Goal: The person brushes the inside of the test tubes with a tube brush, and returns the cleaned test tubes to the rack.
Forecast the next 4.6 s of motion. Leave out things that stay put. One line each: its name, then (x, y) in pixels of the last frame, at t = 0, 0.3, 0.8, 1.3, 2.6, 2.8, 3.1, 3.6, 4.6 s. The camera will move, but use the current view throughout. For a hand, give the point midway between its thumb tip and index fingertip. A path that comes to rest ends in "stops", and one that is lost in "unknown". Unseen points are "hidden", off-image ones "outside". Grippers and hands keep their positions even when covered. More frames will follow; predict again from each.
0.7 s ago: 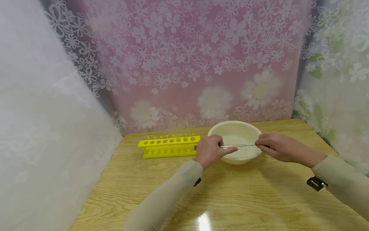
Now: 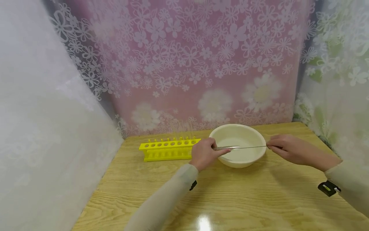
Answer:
wire-handled tube brush: (240, 148) (246, 148) (260, 144) (263, 143) (223, 148) (221, 149) (223, 148) (235, 144) (258, 141)
right hand: (269, 148) (276, 148) (290, 143) (293, 140) (250, 147) (249, 147) (251, 147) (265, 143) (288, 137)

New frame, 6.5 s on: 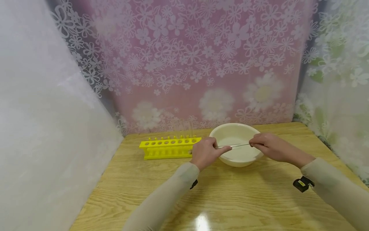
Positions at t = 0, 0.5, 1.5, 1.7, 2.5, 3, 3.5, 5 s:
clear glass test tube: (214, 149) (207, 148) (204, 146) (204, 146) (204, 145) (204, 144) (206, 143) (170, 120)
wire-handled tube brush: (225, 148) (248, 141) (272, 134) (272, 135) (272, 136) (272, 138) stops
left hand: (227, 150) (218, 149) (215, 148) (215, 149) (216, 147) (218, 146) (218, 146) (179, 120)
right hand: (253, 145) (277, 137) (306, 129) (305, 129) (305, 131) (305, 132) stops

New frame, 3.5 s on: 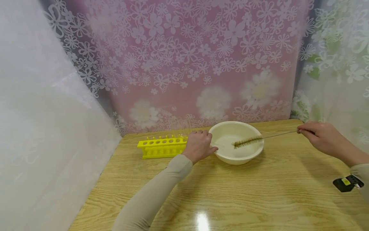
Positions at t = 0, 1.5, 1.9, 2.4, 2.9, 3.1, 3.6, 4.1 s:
clear glass test tube: (204, 142) (167, 119) (162, 118) (165, 120) (165, 129) stops
wire-handled tube brush: (269, 136) (269, 137) (268, 138) (268, 138) (268, 138) (268, 138) (266, 138) (261, 138)
left hand: (216, 144) (176, 118) (170, 118) (171, 122) (175, 131) stops
right hand: (301, 129) (299, 129) (298, 131) (299, 131) (298, 131) (298, 131) (295, 130) (288, 130)

